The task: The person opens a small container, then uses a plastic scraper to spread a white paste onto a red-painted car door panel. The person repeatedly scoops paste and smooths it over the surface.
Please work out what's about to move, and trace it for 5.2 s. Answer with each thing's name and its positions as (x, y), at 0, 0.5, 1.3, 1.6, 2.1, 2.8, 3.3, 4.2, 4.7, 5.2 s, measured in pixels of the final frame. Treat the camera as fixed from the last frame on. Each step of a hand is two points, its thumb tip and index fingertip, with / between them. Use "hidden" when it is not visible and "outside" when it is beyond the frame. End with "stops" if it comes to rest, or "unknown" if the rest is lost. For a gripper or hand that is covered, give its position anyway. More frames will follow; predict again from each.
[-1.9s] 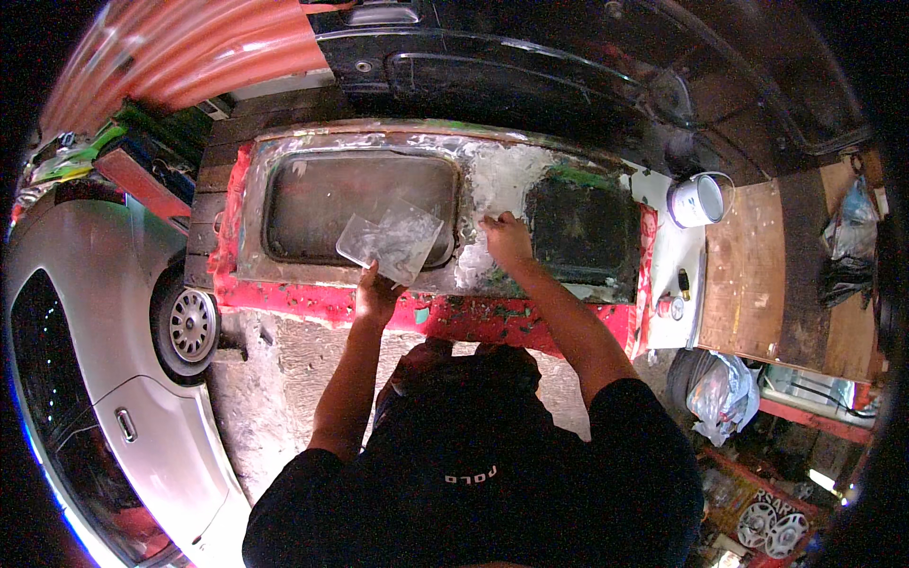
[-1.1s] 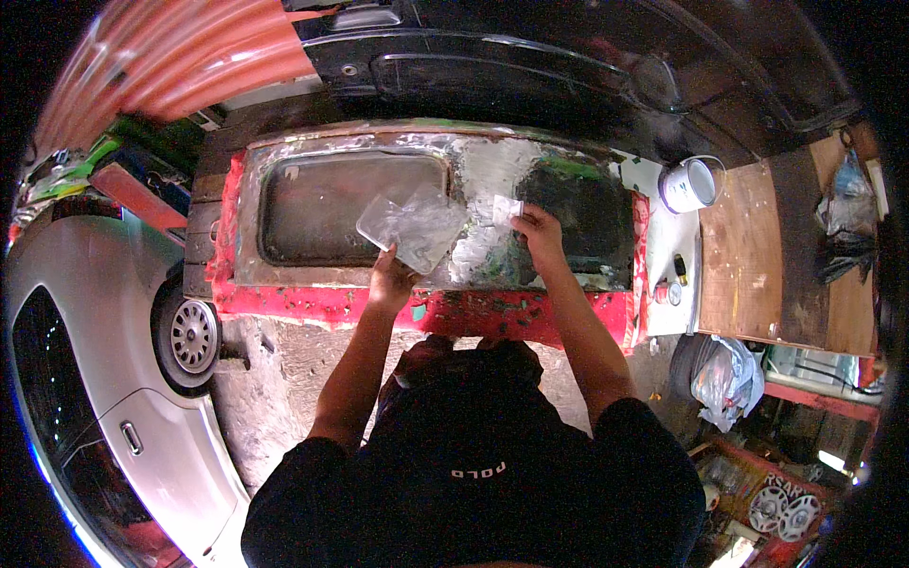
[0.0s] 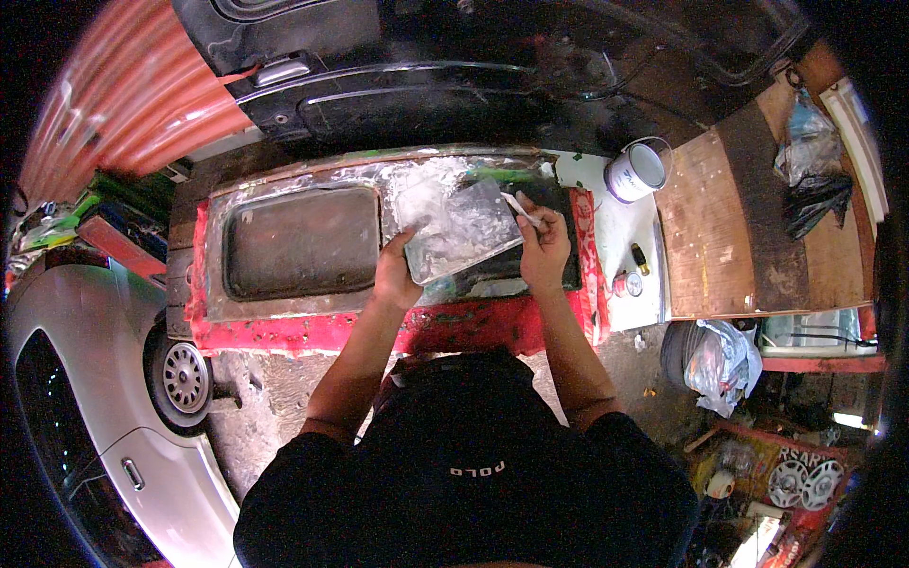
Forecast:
clear plastic mixing plates: (457, 230) (472, 223) (436, 221) (373, 242) (342, 264) stops
small white plastic scraper: (521, 210) (533, 210) (516, 213) (481, 217) (436, 208) (416, 236) (413, 202) (430, 217) (422, 217) (425, 268)
left hand: (410, 230)/(429, 219) (423, 229)/(439, 217) (389, 229)/(405, 217) (340, 254)/(353, 242) (315, 279)/(326, 267) (311, 284)/(322, 274) (312, 283)/(323, 273) (318, 282)/(326, 273) stops
right hand: (521, 219)/(530, 214) (527, 222)/(535, 214) (517, 223)/(526, 217) (483, 229)/(486, 221) (440, 216)/(433, 204) (421, 247)/(414, 238) (420, 210)/(414, 201) (432, 224)/(426, 214) (430, 225)/(422, 217) (437, 277)/(427, 268)

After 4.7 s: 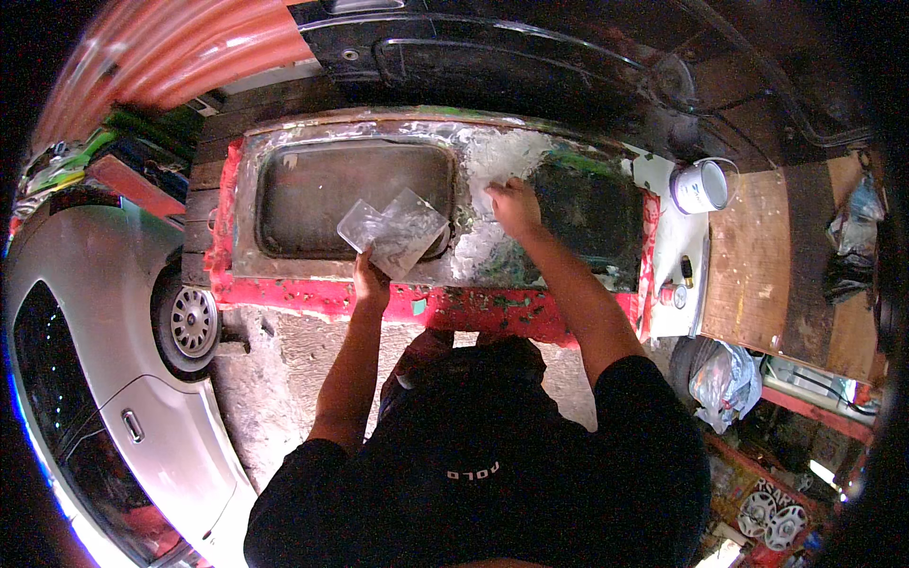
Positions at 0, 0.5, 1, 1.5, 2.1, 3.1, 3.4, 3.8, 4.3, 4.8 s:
clear plastic mixing plates: (393, 233) (395, 231) (390, 228) (389, 228) (360, 230) (368, 222) (374, 218) stops
small white plastic scraper: (491, 189) (487, 243) (494, 197) (478, 245) (465, 176) (497, 206) (499, 196) (490, 171) (474, 161) (463, 175)
left hand: (369, 247)/(378, 237) (370, 246)/(380, 235) (365, 243)/(377, 232) (367, 246)/(378, 235) (341, 254)/(355, 243) (347, 244)/(362, 232) (352, 238)/(367, 227) stops
right hand: (499, 198)/(492, 189) (499, 256)/(490, 244) (498, 208)/(494, 195) (486, 259)/(478, 248) (473, 189)/(467, 181) (506, 217)/(507, 210) (508, 207)/(509, 201) (499, 180)/(498, 179) (473, 172)/(473, 166) (471, 194)/(476, 190)

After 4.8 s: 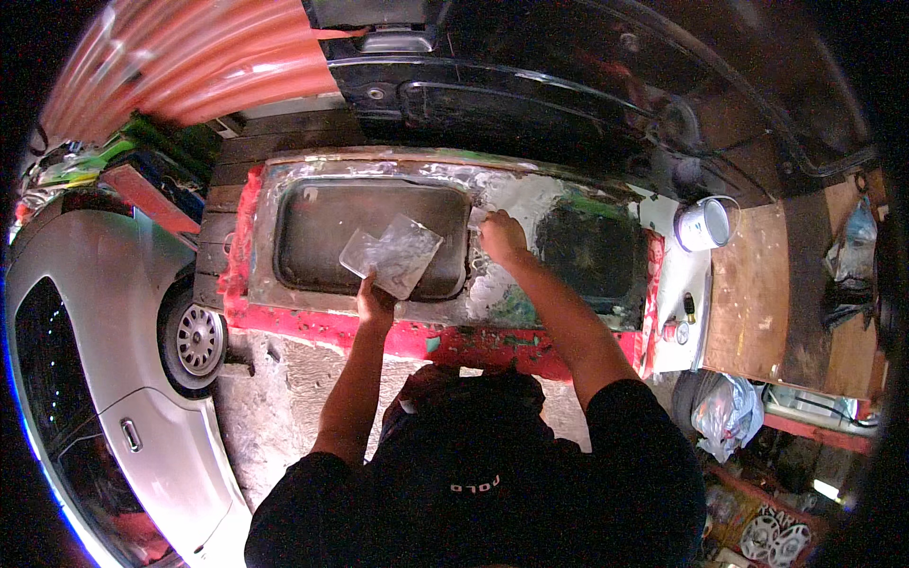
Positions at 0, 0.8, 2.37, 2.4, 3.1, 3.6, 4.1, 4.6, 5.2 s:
clear plastic mixing plates: (392, 256) (391, 257) (391, 258) (391, 259) (389, 264) (417, 255) (466, 285) (491, 305) (475, 300)
small white plastic scraper: (479, 217) (499, 201) (486, 265) (486, 258) (478, 283) (547, 267) (537, 287) (546, 300) (511, 307)
left hand: (372, 271)/(384, 261) (371, 274)/(384, 264) (371, 277)/(385, 267) (371, 277)/(384, 267) (369, 282)/(380, 272) (392, 272)/(406, 262) (436, 292)/(452, 277) (453, 310)/(466, 296) (443, 304)/(453, 290)
right hand: (485, 236)/(490, 233) (499, 211)/(501, 200) (494, 270)/(492, 262) (497, 266)/(495, 257) (489, 294)/(486, 284) (549, 281)/(552, 273) (551, 297)/(551, 278) (565, 295)/(554, 280) (528, 304)/(511, 291)

